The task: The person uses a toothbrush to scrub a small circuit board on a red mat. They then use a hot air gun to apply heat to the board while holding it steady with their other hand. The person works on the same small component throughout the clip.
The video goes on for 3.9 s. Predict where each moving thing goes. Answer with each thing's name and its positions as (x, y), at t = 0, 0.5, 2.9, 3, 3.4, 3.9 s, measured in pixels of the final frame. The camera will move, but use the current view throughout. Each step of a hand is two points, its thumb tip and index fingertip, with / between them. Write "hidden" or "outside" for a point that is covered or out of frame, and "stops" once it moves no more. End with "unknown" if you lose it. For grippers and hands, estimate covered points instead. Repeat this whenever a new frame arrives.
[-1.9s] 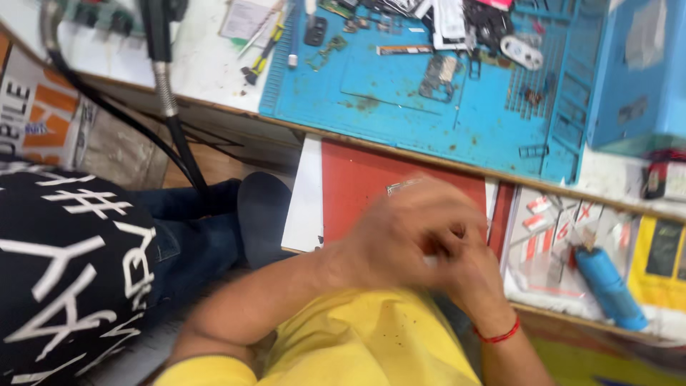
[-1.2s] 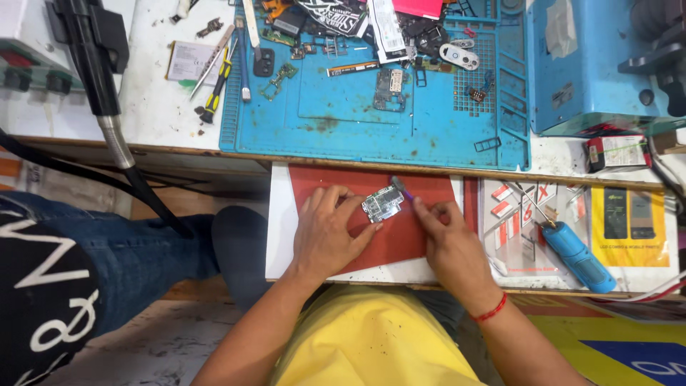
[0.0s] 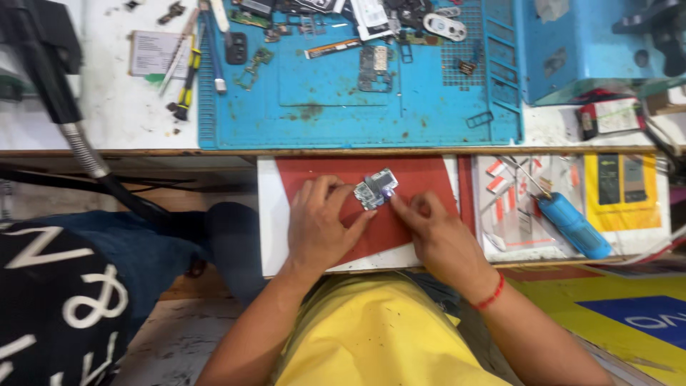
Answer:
purple toothbrush: (391, 199) (389, 205) (400, 194) (400, 196) (400, 203) (412, 188)
right hand: (420, 229)/(394, 198) (423, 235)/(392, 203) (419, 220)/(404, 195) (420, 222)/(405, 197) (429, 229)/(404, 199) (437, 233)/(411, 198)

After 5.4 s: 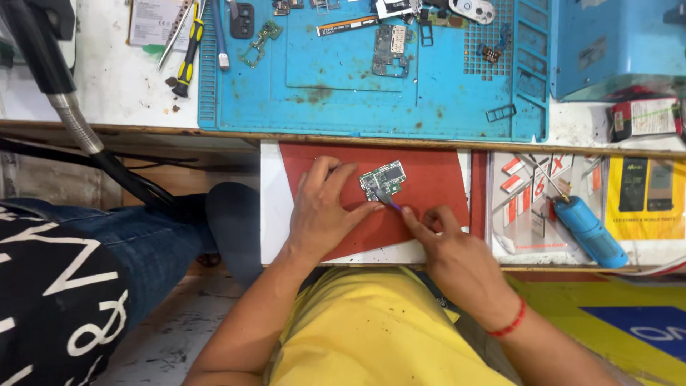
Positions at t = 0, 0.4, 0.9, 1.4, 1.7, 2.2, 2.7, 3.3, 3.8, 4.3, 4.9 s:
purple toothbrush: (400, 209) (398, 190) (395, 189) (412, 178) (403, 196) (389, 202) (409, 188) (403, 198) (386, 200) (397, 194) (385, 200)
left hand: (380, 208)/(357, 164) (378, 205)/(363, 178) stops
right hand: (432, 238)/(403, 198) (427, 231)/(402, 193) (430, 217)/(404, 182) (436, 224)/(414, 184) (434, 238)/(410, 197) (430, 229)/(401, 192) (434, 223)/(413, 187) (441, 224)/(414, 188) (423, 230)/(398, 197) (428, 221)/(403, 188) (429, 225)/(400, 191)

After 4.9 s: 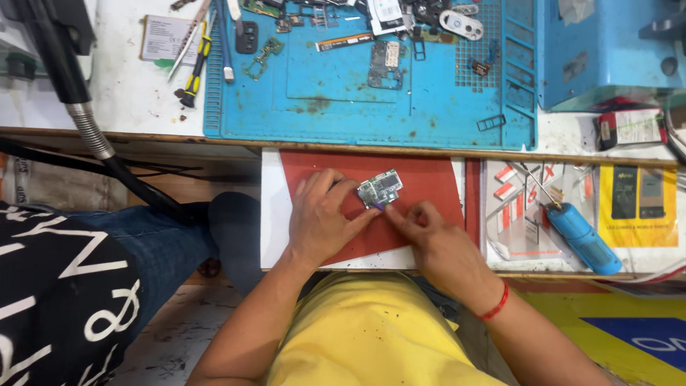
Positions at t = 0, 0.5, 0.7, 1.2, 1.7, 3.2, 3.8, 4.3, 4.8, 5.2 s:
purple toothbrush: (384, 208) (388, 212) (387, 202) (396, 196) (408, 194) (391, 199) (377, 207) (402, 241) stops
yellow spray can: hidden hidden hidden hidden hidden hidden hidden (577, 323) (555, 294) (567, 375)
left hand: (377, 214)/(358, 187) (377, 217)/(358, 182) (378, 216)/(361, 186) (379, 216)/(359, 190) (379, 216)/(357, 191) (376, 213)/(359, 185) (386, 219)/(357, 174) (375, 198)/(359, 197) stops
right hand: (427, 232)/(398, 199) (426, 243)/(398, 209) (423, 241)/(398, 204) (433, 224)/(406, 189) (434, 235)/(409, 197) (422, 230)/(397, 200) (399, 224)/(389, 202) (485, 323)/(475, 319) (598, 302)/(587, 271) (516, 348)/(513, 305)

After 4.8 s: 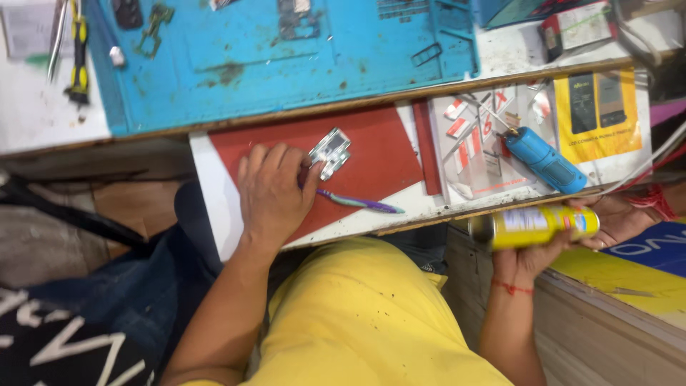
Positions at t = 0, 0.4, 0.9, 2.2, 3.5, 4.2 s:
purple toothbrush: (357, 203) (357, 203) (357, 203) (337, 190) (357, 150) (338, 160)
small green circuit board: (329, 153) (332, 152) hidden (329, 151) (333, 138) (333, 148)
yellow spray can: (536, 226) (548, 303) outside hidden hidden hidden
left hand: (322, 164)/(306, 166) (322, 164)/(305, 164) (313, 169)/(302, 147) (291, 152)/(293, 142) (334, 168)/(303, 135) (330, 178)/(302, 156)
right hand: (575, 226)/(565, 197) (494, 287)/(490, 246) outside (360, 193)/(361, 182) (397, 178)/(368, 145) (383, 182)/(347, 153)

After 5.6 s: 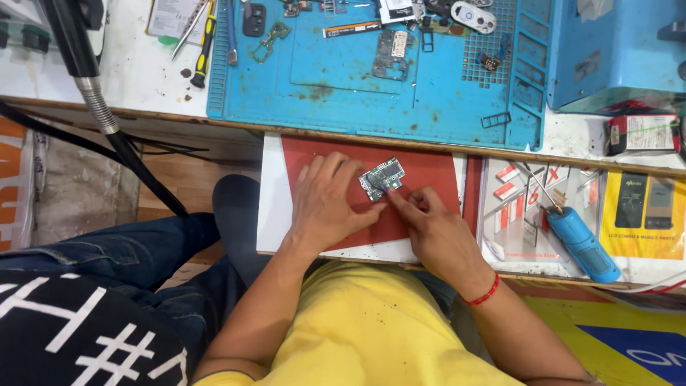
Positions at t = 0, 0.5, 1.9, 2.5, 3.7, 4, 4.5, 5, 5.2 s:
purple toothbrush: (388, 190) (390, 189) (385, 202) (394, 203) (405, 203) (396, 194) (401, 180) (410, 180) (407, 177)
left hand: (382, 206)/(362, 171) (462, 360)/(468, 273) (372, 210)/(357, 184) stops
right hand: (415, 221)/(393, 189) (403, 213)/(389, 189) (423, 227)/(398, 194) (425, 233)/(398, 198) (430, 226)/(409, 193) (421, 220)/(398, 189) (418, 219)/(398, 186) (425, 220)/(406, 184) (425, 218)/(403, 184)

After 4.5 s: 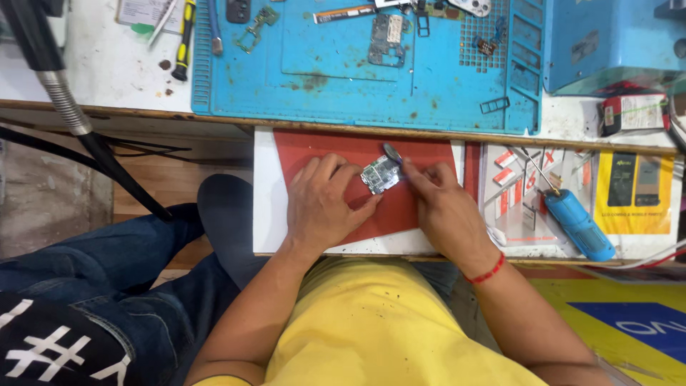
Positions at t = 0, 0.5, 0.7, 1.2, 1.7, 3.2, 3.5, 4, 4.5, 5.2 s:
purple toothbrush: (403, 164) (411, 164) (408, 161) (410, 165) (396, 177) (415, 158) (405, 171) (386, 178) (393, 176) (391, 192)

